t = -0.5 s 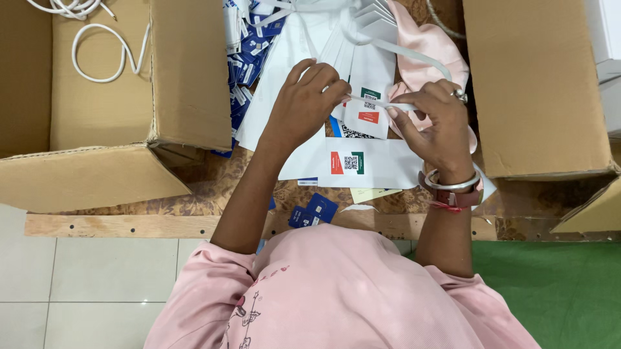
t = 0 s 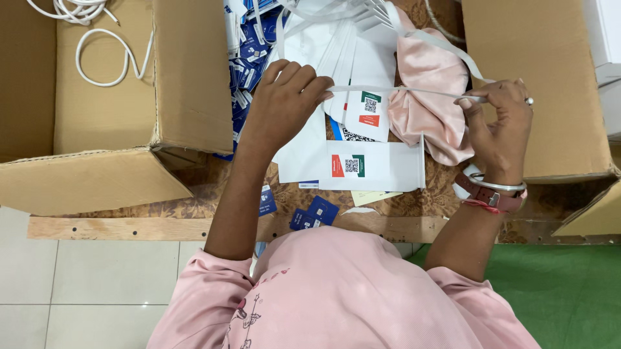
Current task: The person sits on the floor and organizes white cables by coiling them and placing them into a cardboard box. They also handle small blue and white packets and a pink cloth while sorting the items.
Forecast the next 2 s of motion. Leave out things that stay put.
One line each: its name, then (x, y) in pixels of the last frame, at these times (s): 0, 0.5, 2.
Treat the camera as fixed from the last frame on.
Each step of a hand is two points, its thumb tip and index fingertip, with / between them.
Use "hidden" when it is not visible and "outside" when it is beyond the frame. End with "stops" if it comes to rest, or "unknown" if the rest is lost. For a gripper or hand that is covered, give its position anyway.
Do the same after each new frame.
flat white cable: (408, 90) (354, 103) (390, 101)
left hand: (332, 96)/(328, 85) (333, 103)/(333, 99) (315, 107)/(310, 104)
right hand: (460, 101)/(466, 103) (366, 124)/(372, 77) (316, 108)/(317, 76)

